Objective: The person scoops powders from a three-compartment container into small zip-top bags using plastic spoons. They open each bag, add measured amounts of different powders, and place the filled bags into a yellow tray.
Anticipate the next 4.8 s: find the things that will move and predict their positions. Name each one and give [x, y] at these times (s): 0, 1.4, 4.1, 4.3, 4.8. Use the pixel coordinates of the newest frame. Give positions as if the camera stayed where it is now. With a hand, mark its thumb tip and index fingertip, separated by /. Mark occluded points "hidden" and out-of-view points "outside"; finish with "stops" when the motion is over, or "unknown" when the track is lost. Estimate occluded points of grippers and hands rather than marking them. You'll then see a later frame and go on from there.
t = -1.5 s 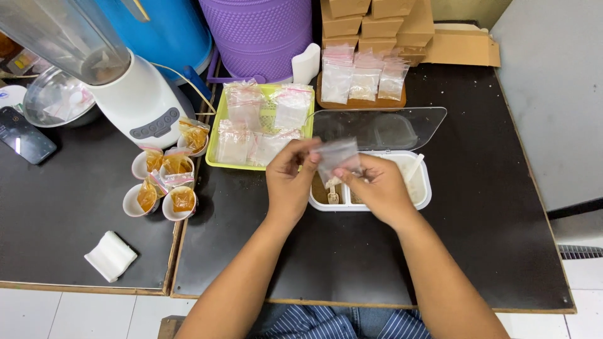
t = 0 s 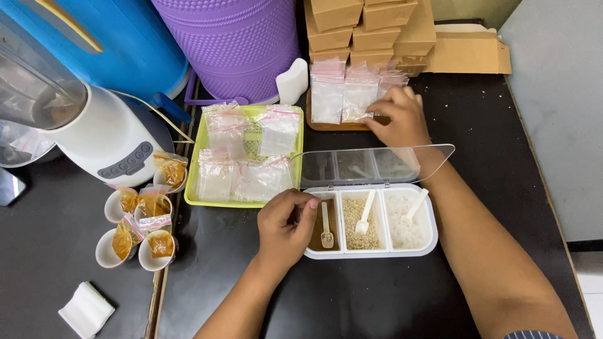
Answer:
small zip-top bag with powder: [392, 85] [389, 97] stops
left hand: [312, 197]/[319, 204] [216, 173]/[234, 182] [215, 164]/[214, 148] [202, 166]/[193, 154] [217, 160]/[222, 154]
right hand: [362, 121]/[370, 113] [545, 97]/[545, 83] [522, 171]/[508, 158] [495, 166]/[484, 150] [481, 163]/[471, 150]

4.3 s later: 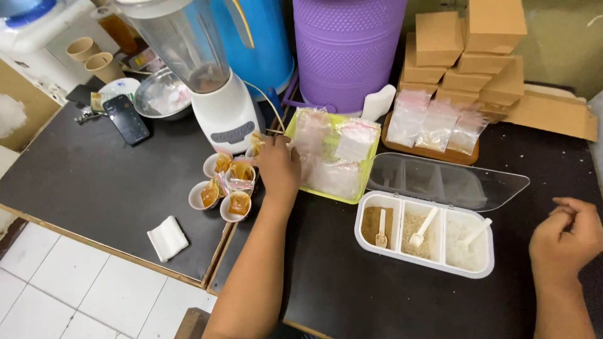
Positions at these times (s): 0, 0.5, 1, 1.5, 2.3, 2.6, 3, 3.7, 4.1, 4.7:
clear zip-top bag with red seal: hidden hidden hidden [304, 162] [428, 239] [420, 232] [422, 238] [418, 269] [412, 280] [426, 275]
left hand: [292, 149]/[288, 138] [304, 148]/[309, 144] [291, 148]/[292, 130] [295, 152]/[314, 136] [426, 240]/[419, 220] [421, 228]/[420, 227] [425, 229]/[420, 232] [438, 278]/[440, 264] [431, 273]/[423, 265] [405, 255]/[417, 266]
right hand: [569, 219]/[558, 202] [552, 215]/[543, 201] [549, 215]/[540, 200] [569, 219]/[562, 202] [445, 244]/[469, 208] [468, 231]/[468, 222] [480, 223]/[463, 230] [438, 256]/[434, 266] [431, 269]/[426, 274] [452, 268]/[440, 275]

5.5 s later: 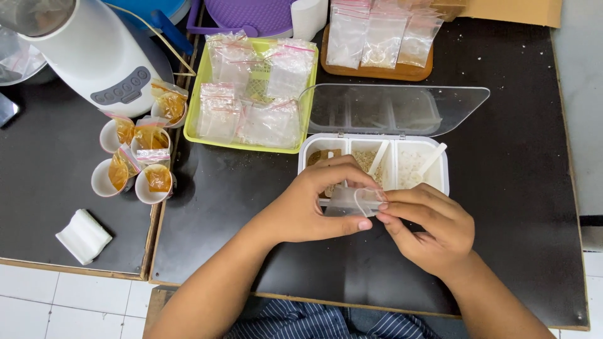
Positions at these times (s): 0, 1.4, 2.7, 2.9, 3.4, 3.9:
clear zip-top bag with red seal: [355, 202] [258, 136] [291, 133] [309, 142] [325, 153] [323, 153]
small white plastic spoon: [331, 156] [312, 195] [315, 194] [325, 194] [353, 199] [340, 185]
left hand: [373, 223]/[377, 192] [254, 143]/[277, 114] [295, 141]/[306, 123] [319, 149]/[327, 137] [328, 161]/[342, 148] [323, 163]/[341, 148]
right hand: [377, 217]/[384, 208] [330, 177]/[325, 185] [331, 195]/[338, 200] [346, 198]/[345, 202] [349, 213]/[353, 212] [357, 189]/[359, 195]

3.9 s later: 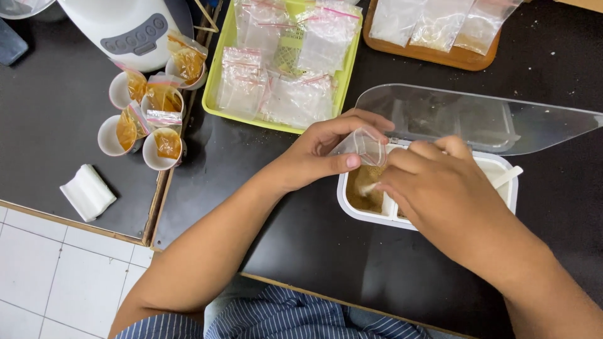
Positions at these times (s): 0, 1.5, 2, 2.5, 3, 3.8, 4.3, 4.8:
clear zip-top bag with red seal: [360, 147] [358, 150] [356, 150] [356, 152] [355, 154] [350, 151] [349, 156] [330, 161]
small white plastic spoon: [374, 187] [375, 171] [382, 191] [376, 197] [371, 201] [384, 192] [377, 196] [402, 184]
left hand: [359, 159]/[382, 143] [358, 164]/[379, 141] [358, 163]/[379, 142] [357, 166]/[379, 144] [355, 171]/[377, 143] [350, 175]/[373, 135] [357, 183]/[376, 142] [339, 192]/[362, 145]
right hand: [389, 191]/[389, 197] [385, 182]/[388, 184] [398, 193]/[410, 202] [392, 193]/[407, 207] [388, 201]/[391, 217] [398, 192]/[411, 207] [396, 189]/[393, 198] [434, 175]/[435, 196]

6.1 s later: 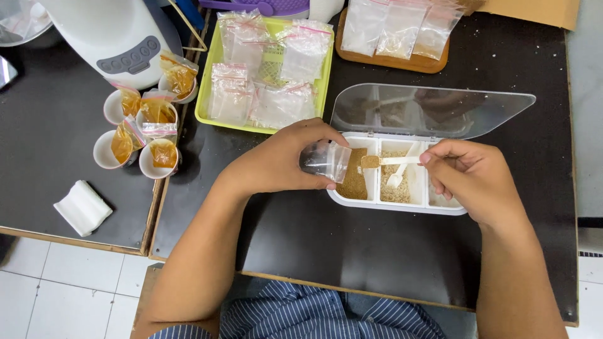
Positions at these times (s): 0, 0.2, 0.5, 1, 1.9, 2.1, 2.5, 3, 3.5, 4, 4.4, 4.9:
clear zip-top bag with red seal: [327, 160] [326, 161] [325, 161] [326, 159] [327, 159] [327, 159] [329, 159] [329, 158] [332, 159] [335, 154] [343, 159] [350, 165]
small white plastic spoon: [392, 161] [391, 161] [392, 162] [392, 162] [392, 163] [391, 164] [393, 161] [393, 161] [394, 161] [394, 161] [405, 156] [374, 164]
left hand: [331, 186]/[346, 148] [331, 186]/[341, 151] [331, 184]/[344, 151] [337, 184]/[346, 149] [337, 184]/[347, 150] [338, 184]/[346, 149] [340, 182]/[348, 148] [340, 181]/[350, 145] [344, 182]/[353, 140] [350, 175]/[354, 134] [356, 180]/[362, 138] [366, 191]/[370, 145]
right hand: [428, 161]/[421, 167] [428, 161]/[422, 167] [428, 161]/[422, 168] [427, 162]/[422, 167] [426, 164]/[422, 167] [428, 163]/[423, 169] [430, 164]/[422, 165] [430, 163]/[425, 165] [434, 166]/[426, 165] [432, 166]/[425, 166] [437, 153]/[436, 162] [401, 173]/[401, 173]

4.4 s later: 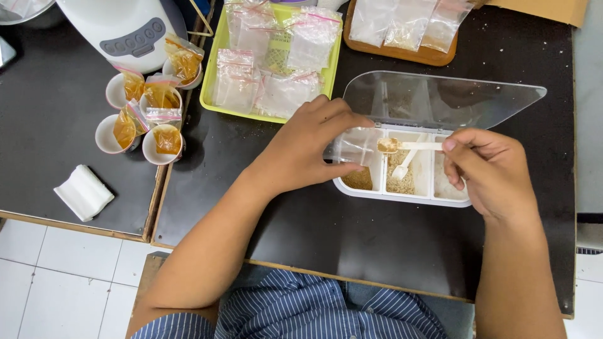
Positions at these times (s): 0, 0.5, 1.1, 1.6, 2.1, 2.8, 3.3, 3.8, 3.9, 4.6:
clear zip-top bag with red seal: [352, 147] [359, 153] [357, 153] [309, 119] [315, 117] [316, 121] [315, 120] [330, 136] [328, 133] [387, 195]
small white plastic spoon: [412, 146] [382, 153] [403, 148] [388, 144] [372, 149] [386, 147] [403, 146] [373, 173] [369, 172] [430, 139]
left hand: [364, 168]/[372, 126] [375, 179]/[380, 133] [373, 179]/[379, 131] [278, 95]/[337, 93] [286, 94]/[341, 94] [289, 102]/[344, 95] [289, 99]/[339, 95] [305, 110]/[361, 123] [303, 108]/[358, 120] [377, 172]/[421, 196]
right hand: [444, 144]/[443, 153] [409, 163]/[409, 162] [436, 153]/[439, 158] [410, 150]/[413, 151] [381, 156]/[383, 159] [412, 144]/[415, 151] [436, 136]/[439, 153] [389, 168]/[393, 173] [388, 170]/[390, 174] [465, 130]/[463, 144]

